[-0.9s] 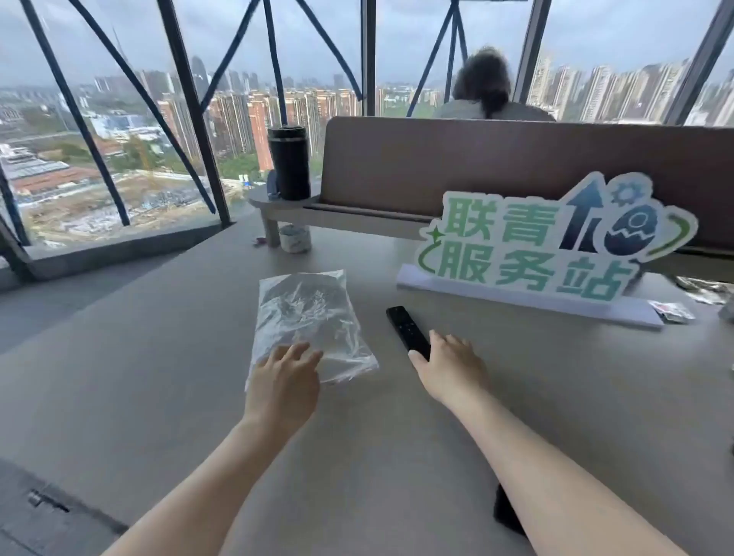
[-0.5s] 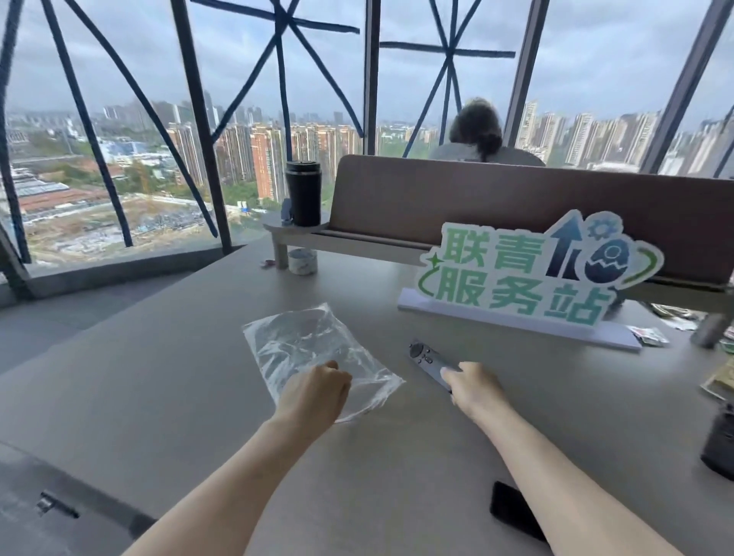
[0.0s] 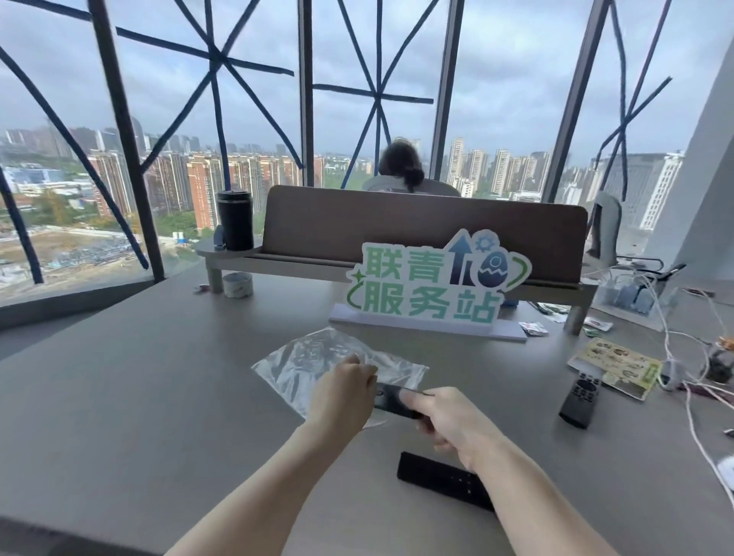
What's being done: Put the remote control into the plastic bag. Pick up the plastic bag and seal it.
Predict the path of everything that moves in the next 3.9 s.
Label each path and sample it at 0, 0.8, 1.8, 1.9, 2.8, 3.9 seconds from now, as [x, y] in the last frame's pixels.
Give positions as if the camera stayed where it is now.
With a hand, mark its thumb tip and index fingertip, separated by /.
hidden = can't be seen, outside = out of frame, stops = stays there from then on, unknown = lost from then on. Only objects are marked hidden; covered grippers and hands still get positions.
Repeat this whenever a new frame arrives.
clear plastic zip bag: [333, 369] [340, 399] [367, 396] [368, 397] [347, 407] [430, 361]
slim black remote control: [392, 400] [376, 431] [359, 400] [359, 401] hidden hidden
long black remote control: [447, 480] [475, 474] hidden hidden hidden hidden
black remote control with light buttons: [580, 400] [580, 400] [581, 398] [580, 396] [400, 437] hidden
left hand: [367, 374]/[365, 391] [388, 397]/[395, 391] [440, 360]/[446, 362] [445, 373]/[451, 378] [404, 397]/[400, 410] [387, 281]/[392, 271]
right hand: [402, 397]/[415, 416] [495, 488]/[515, 502] [585, 400]/[595, 430] [572, 391]/[591, 421] [422, 430]/[424, 455] [527, 311]/[511, 303]

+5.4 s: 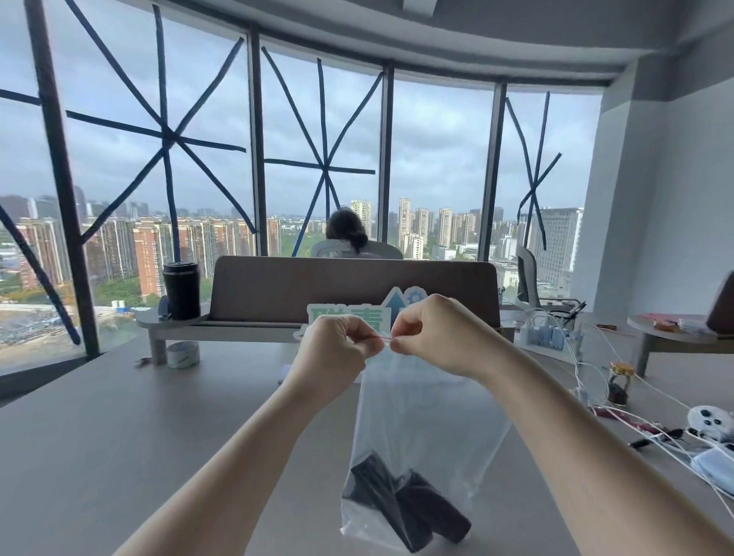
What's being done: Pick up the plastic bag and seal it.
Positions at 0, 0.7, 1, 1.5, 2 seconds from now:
clear plastic zip bag: [419, 441] [369, 430] [337, 418] [273, 422] [209, 376]
left hand: [382, 339]/[380, 348] [312, 331]/[314, 339] [279, 325]/[280, 331] [211, 332]/[218, 333] [149, 362]/[150, 361]
right hand: [389, 343]/[395, 351] [422, 353]/[426, 364] [421, 352]/[426, 367] [334, 321]/[335, 335] [251, 363]/[250, 377]

